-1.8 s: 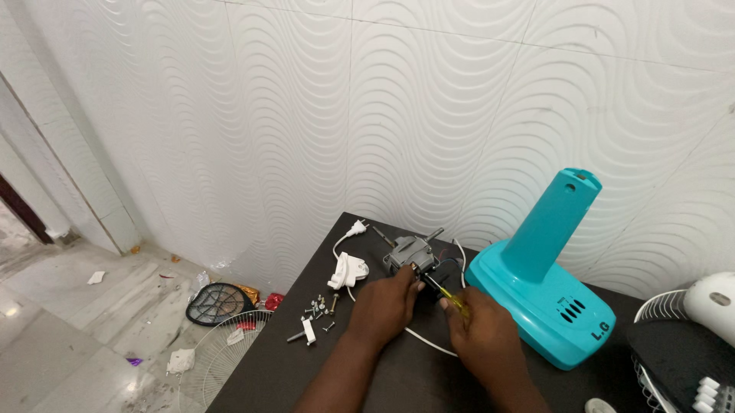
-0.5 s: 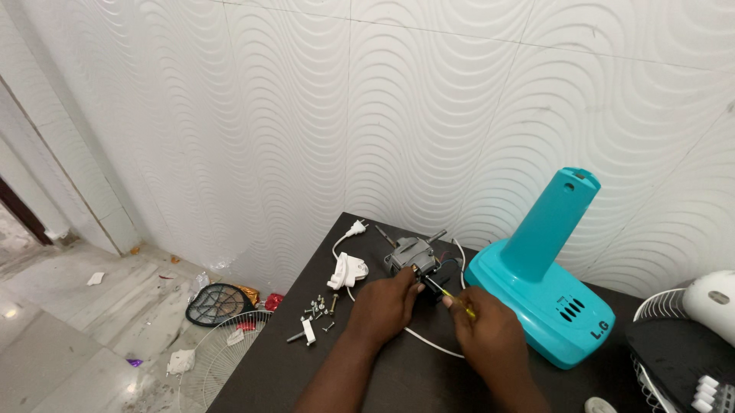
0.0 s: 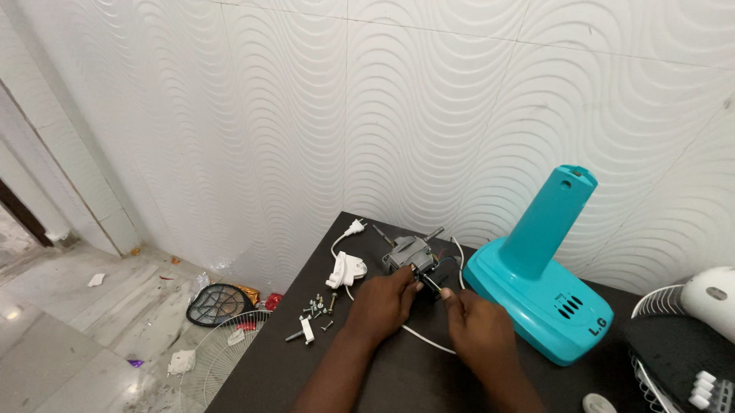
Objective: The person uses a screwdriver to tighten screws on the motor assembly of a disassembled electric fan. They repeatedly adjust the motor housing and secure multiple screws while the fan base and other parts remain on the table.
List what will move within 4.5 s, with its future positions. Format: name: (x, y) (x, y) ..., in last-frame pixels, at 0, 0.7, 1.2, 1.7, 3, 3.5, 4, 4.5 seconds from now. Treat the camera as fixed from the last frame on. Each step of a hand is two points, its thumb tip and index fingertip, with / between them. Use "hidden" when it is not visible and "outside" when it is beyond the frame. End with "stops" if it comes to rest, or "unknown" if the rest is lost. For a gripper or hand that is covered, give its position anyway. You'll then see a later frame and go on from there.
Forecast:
yellow-handled screwdriver: (442, 291) (445, 293) (448, 298) (443, 293) (459, 293) (457, 292) (454, 287) (451, 287)
right hand: (444, 292)/(460, 315) (453, 294)/(460, 311) (442, 299)/(453, 305) (446, 295)/(440, 312) (454, 301)/(460, 288) (453, 301)/(459, 286) (453, 293)/(460, 284) (452, 287)/(465, 303)

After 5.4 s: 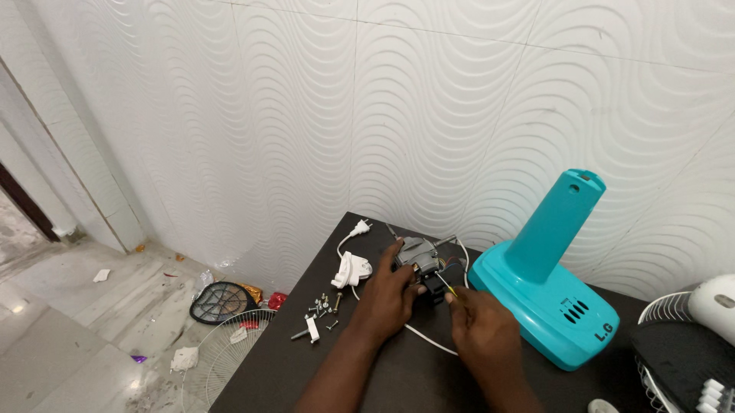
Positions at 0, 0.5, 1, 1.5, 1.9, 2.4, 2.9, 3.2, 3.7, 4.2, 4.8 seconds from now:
yellow-handled screwdriver: (452, 293) (450, 288) (470, 291) (450, 291) (455, 291) (449, 291) (470, 279) (475, 280) (469, 294) (475, 293) (469, 289)
left hand: (422, 289)/(411, 281) (424, 286)/(412, 278) (417, 277)/(412, 267) (415, 274)/(409, 264) (413, 275)/(407, 261) (415, 277)/(415, 261) (444, 303)/(413, 238) (432, 291)/(405, 237) (423, 279)/(404, 230) (423, 278)/(406, 231) (424, 286)/(408, 235)
right hand: (448, 297)/(457, 290) (450, 291)/(451, 305) (444, 299)/(470, 318) (448, 293)/(454, 301) (428, 304)/(448, 277) (421, 305)/(444, 265) (441, 282)/(459, 254) (461, 275)/(464, 259) (463, 300)/(473, 291) (467, 299)/(472, 286) (477, 303)/(474, 285)

